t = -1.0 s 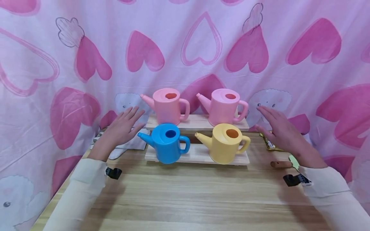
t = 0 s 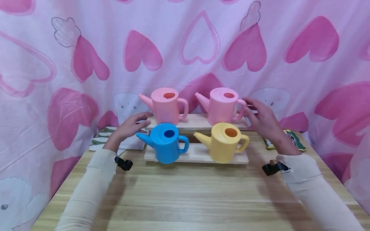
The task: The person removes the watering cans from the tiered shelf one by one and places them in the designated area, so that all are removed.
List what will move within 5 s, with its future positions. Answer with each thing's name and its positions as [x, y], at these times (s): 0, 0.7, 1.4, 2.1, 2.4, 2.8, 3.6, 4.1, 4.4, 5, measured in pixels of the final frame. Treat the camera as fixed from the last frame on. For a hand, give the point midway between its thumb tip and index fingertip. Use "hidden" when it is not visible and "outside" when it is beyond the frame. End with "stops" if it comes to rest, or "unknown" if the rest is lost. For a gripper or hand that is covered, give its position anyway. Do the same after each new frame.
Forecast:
light pink watering can: [222, 106] [222, 106] [224, 101] [218, 102] [202, 122] [183, 156] [162, 179] [159, 179] stops
right hand: [243, 104] [243, 103] [246, 96] [243, 98] [228, 117] [206, 151] [182, 178] [179, 179] [177, 179] [178, 154]

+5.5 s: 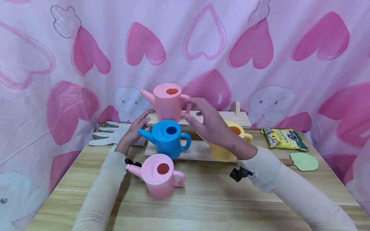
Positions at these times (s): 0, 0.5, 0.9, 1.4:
right hand: [183, 110] [187, 98] [184, 99] [185, 101]

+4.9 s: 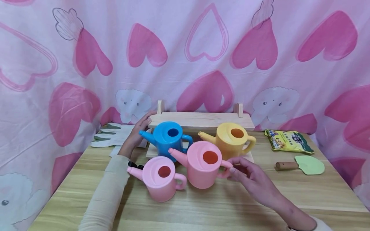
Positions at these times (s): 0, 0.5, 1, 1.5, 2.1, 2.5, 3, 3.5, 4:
coral pink watering can: [204, 165] [202, 171] [201, 174] stops
yellow watering can: [231, 141] [231, 141] [231, 141] [231, 141] [231, 141] [231, 141] [230, 143] [239, 147] [247, 160]
right hand: [227, 167] [224, 174] [222, 176] [223, 176] [248, 150] [253, 139] [253, 140] [265, 147] [277, 162]

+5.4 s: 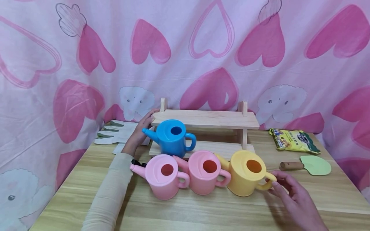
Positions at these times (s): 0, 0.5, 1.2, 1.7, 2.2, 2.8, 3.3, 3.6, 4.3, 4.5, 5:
blue watering can: [172, 137] [172, 137] [172, 137] [172, 137] [172, 137] [172, 138] [172, 138] [171, 138] [173, 131] [178, 125] [202, 117]
right hand: [273, 177] [271, 178] [262, 153] [228, 138] [197, 138] [187, 142] [188, 142] [189, 140] [191, 127] [198, 120] [226, 112]

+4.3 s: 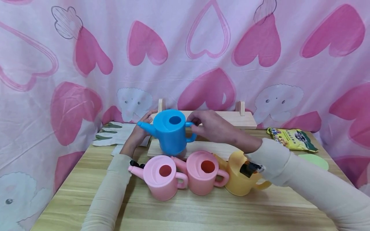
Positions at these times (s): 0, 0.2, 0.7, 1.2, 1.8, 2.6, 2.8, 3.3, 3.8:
blue watering can: [171, 132] [176, 126] [199, 117] [235, 117] [269, 129] [285, 157] [285, 161] [282, 169] [282, 171]
right hand: [188, 127] [195, 121] [222, 112] [261, 116] [303, 132] [319, 164] [318, 168] [314, 177] [310, 180]

